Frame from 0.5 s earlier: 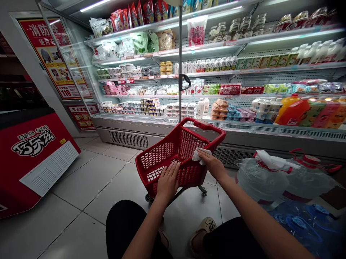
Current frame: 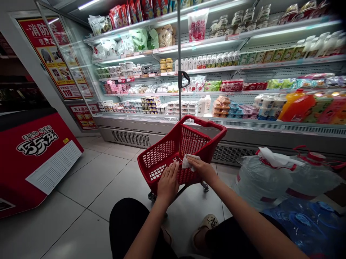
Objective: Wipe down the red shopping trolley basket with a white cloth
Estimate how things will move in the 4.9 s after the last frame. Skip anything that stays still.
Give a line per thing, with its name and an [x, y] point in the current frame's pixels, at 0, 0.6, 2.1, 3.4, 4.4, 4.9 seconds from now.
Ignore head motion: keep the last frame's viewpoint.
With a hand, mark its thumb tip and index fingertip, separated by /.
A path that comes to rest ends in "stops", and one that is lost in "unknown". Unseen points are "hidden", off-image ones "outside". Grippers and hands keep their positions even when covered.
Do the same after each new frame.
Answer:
white cloth: [189, 161] [185, 167] [195, 160] [198, 158] [199, 155] [188, 171]
left hand: [174, 180]/[179, 164] [174, 182]/[179, 166] [182, 183]/[185, 164] [179, 183]/[182, 166] [177, 180]/[182, 169] [179, 179]/[182, 167]
right hand: [196, 168]/[185, 159] [191, 174]/[181, 165] [201, 167]/[190, 158] [203, 165]/[193, 154] [204, 161]/[195, 151] [196, 178]/[183, 168]

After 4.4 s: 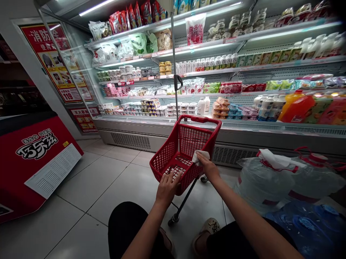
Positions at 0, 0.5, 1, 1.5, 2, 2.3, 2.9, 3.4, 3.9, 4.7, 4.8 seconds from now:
white cloth: [199, 157] [188, 174] [191, 167] [189, 187] [196, 177] [196, 187] [204, 178] [207, 177] [192, 177] stops
left hand: [177, 183]/[182, 172] [179, 182]/[182, 170] [174, 186]/[175, 172] [180, 186]/[183, 173] [181, 186]/[182, 173] [186, 188]/[188, 175] [183, 176]/[187, 167] [185, 181]/[190, 170] [187, 183]/[188, 172] [190, 185]/[191, 171] [190, 185]/[191, 172]
right hand: [204, 164]/[195, 153] [197, 181]/[183, 171] [197, 175]/[186, 164] [200, 193]/[186, 184] [204, 187]/[193, 174] [207, 194]/[193, 182] [213, 186]/[203, 172] [212, 181]/[204, 173] [195, 181]/[189, 176] [197, 179]/[192, 174] [199, 178]/[194, 172]

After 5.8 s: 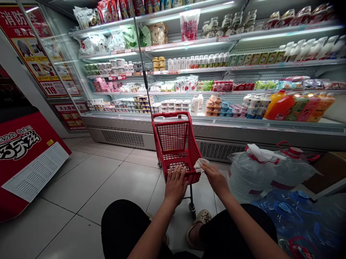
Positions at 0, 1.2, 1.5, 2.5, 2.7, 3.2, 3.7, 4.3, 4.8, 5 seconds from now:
red shopping trolley: [176, 150] [177, 151] [178, 150] [171, 152] stops
white cloth: [199, 165] [190, 172] [198, 168] [194, 167] [194, 169] [197, 170] [201, 172] [207, 171] [203, 170] [205, 167]
left hand: [188, 181]/[186, 168] [184, 182]/[185, 167] [175, 175]/[179, 167] [182, 178]/[186, 166] [187, 179]/[188, 165] [181, 174]/[184, 161] [188, 176]/[191, 160] [195, 179]/[198, 162] [183, 171]/[184, 157] [176, 167]/[177, 154]
right hand: [208, 172]/[200, 164] [201, 180]/[191, 170] [208, 173]/[200, 163] [203, 171]/[195, 163] [202, 174]/[194, 165] [205, 175]/[198, 167] [203, 177]/[197, 169] [210, 179]/[206, 168] [212, 176]/[204, 166] [213, 172]/[205, 162]

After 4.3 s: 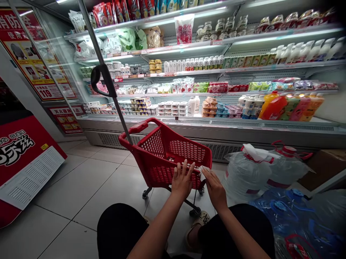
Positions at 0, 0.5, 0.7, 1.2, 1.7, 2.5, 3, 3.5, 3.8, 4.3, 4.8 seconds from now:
white cloth: [203, 172] [199, 171] [201, 168] [184, 164] [195, 164] [190, 164] [199, 163] [175, 160] [189, 162] [179, 162] [169, 161]
left hand: [192, 180]/[194, 163] [180, 172]/[180, 158] [172, 168]/[174, 156] [177, 173]/[177, 157] [178, 174]/[180, 157] [178, 173]/[181, 157] [164, 169]/[169, 155] [167, 169]/[170, 154] [166, 172]/[170, 156] [162, 173]/[168, 156] [157, 171]/[160, 155]
right hand: [206, 179]/[202, 168] [208, 176]/[199, 167] [209, 172]/[201, 163] [190, 169]/[182, 160] [198, 170]/[192, 160] [195, 173]/[188, 162] [205, 171]/[201, 162] [179, 168]/[171, 158] [196, 168]/[189, 160] [186, 168]/[178, 160] [176, 166]/[166, 158]

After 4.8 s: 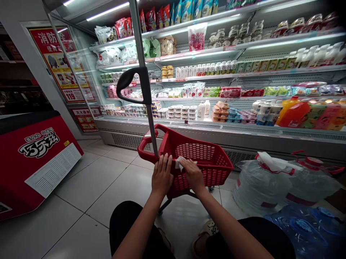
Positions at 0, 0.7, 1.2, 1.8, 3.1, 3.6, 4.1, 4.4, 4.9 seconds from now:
red shopping trolley: [184, 163] [187, 162] [187, 162] [185, 161] [182, 161] [182, 160] [181, 159] [178, 159] [174, 157]
white cloth: [181, 163] [169, 157] [182, 163] [194, 166] [188, 167] [194, 169] [208, 170] [198, 171] [201, 174]
left hand: [169, 172]/[172, 156] [172, 171]/[174, 158] [171, 173]/[176, 157] [173, 174]/[175, 158] [175, 175]/[179, 159] [181, 176]/[185, 160] [178, 174]/[182, 157] [185, 180]/[191, 163] [178, 177]/[182, 159]
right hand: [187, 168]/[178, 159] [172, 165]/[166, 157] [187, 169]/[180, 159] [200, 173]/[193, 162] [194, 168]/[189, 164] [199, 170]/[193, 165] [214, 172]/[210, 167] [204, 172]/[199, 167] [207, 178]/[202, 172]

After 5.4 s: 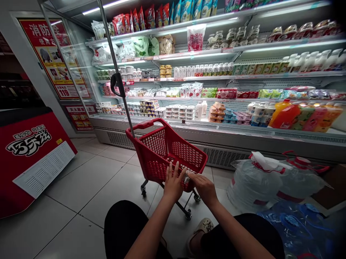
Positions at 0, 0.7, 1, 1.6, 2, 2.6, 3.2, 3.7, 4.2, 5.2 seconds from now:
red shopping trolley: [167, 156] [167, 155] [168, 154] [171, 156] [173, 157] [174, 157] [173, 159] [171, 160] stops
white cloth: [188, 178] [195, 173] [187, 176] [197, 172] [178, 181] [194, 176] [183, 185] [187, 169] [187, 182] [182, 180]
left hand: [180, 184]/[186, 168] [177, 183]/[184, 165] [175, 181]/[179, 166] [170, 180]/[171, 167] [161, 178]/[169, 167] [169, 186]/[174, 174] [175, 193]/[178, 177] [169, 195]/[175, 181] [175, 198]/[179, 181] [175, 192]/[174, 175]
right hand: [196, 181]/[187, 174] [202, 177]/[194, 173] [194, 183]/[184, 176] [204, 176]/[197, 172] [188, 188]/[176, 180] [206, 181]/[196, 174] [189, 188]/[184, 186] [191, 168]/[186, 167] [191, 186]/[183, 181] [183, 184]/[178, 182]

